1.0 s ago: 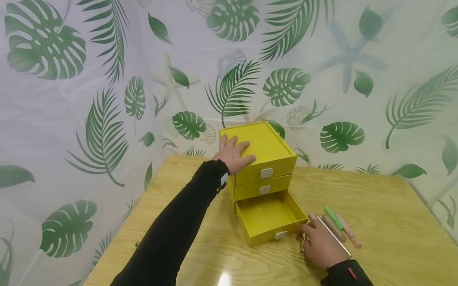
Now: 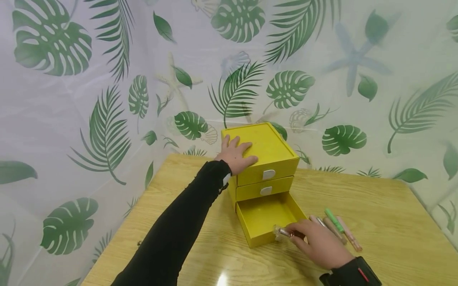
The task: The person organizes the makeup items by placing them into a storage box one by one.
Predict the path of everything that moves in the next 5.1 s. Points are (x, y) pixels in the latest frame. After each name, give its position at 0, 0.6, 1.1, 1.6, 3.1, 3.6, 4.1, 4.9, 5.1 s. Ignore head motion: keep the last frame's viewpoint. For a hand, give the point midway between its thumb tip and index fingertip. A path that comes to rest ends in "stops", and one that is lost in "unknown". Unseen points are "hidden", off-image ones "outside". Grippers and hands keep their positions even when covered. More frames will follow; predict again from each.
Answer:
clear and silver lip gloss: (284, 233) (273, 220) (283, 222) (281, 223) (290, 223) stops
purple makeup tube: hidden hidden hidden hidden (311, 233) (310, 231) (311, 231) (313, 223) (304, 218)
right hand: (288, 227) (278, 215) (286, 214) (286, 214) (309, 212) (308, 218) (311, 221) (313, 217) (305, 212)

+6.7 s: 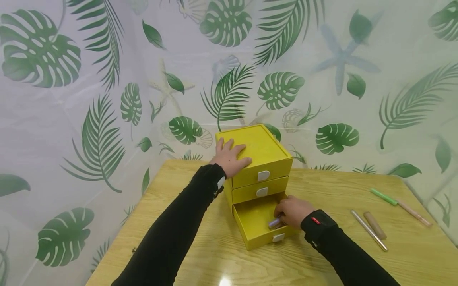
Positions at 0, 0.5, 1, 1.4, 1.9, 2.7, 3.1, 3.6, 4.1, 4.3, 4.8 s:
slim silver makeup pencil: (369, 230) (369, 230) (369, 230) (369, 230) (365, 227) (362, 225) (350, 214) (317, 203) (285, 209) (274, 212) (270, 217)
right hand: (281, 211) (281, 211) (289, 202) (332, 198) (364, 210) (363, 217) (349, 212) (321, 201) (293, 203) (284, 205) (280, 207)

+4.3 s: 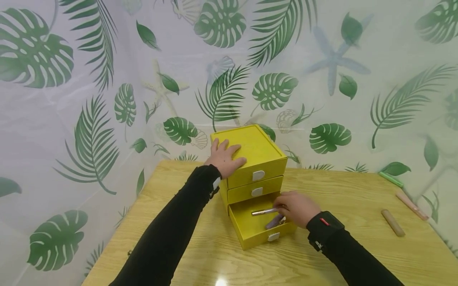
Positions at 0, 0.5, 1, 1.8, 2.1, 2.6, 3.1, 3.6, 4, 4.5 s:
slim silver makeup pencil: (269, 211) (265, 216) (266, 221) (268, 223) stops
pink lip gloss tube: hidden hidden hidden hidden hidden (328, 228) (317, 219) (304, 201) (287, 202) (269, 209)
right hand: (279, 205) (275, 206) (276, 208) (279, 201) (303, 196) (322, 211) (322, 213) (308, 200) (294, 199) (277, 201)

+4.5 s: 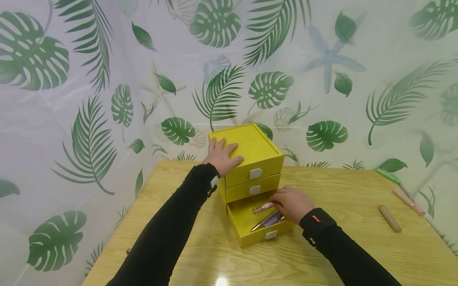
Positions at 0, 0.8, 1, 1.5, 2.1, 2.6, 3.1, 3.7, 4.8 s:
pink lip gloss tube: (267, 207) (266, 215) stops
brown makeup tube: (390, 218) (390, 218) (390, 218) (390, 218) (390, 218) (382, 209) (366, 207) (347, 206) (275, 202)
right hand: (275, 199) (274, 205) (274, 205) (274, 204) (321, 193) (374, 205) unknown

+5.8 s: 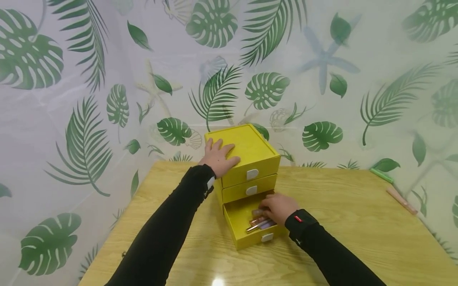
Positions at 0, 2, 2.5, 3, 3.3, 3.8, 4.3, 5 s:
pale pink lip gloss tube: (402, 201) hidden hidden (380, 207) (369, 202) (320, 188) (277, 204) (261, 217)
right hand: (266, 206) (376, 190) unknown

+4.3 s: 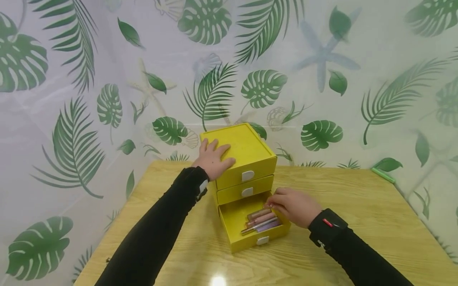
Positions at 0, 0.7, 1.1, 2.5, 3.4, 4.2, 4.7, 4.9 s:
pale pink lip gloss tube: (273, 207) (257, 219) stops
green makeup tube: (384, 176) (384, 176) (384, 176) (384, 176) (364, 178) (285, 198) (263, 217) (264, 222)
right hand: (274, 201) (260, 214) (259, 213) (368, 182) (359, 180) (287, 196) (268, 211) (269, 215)

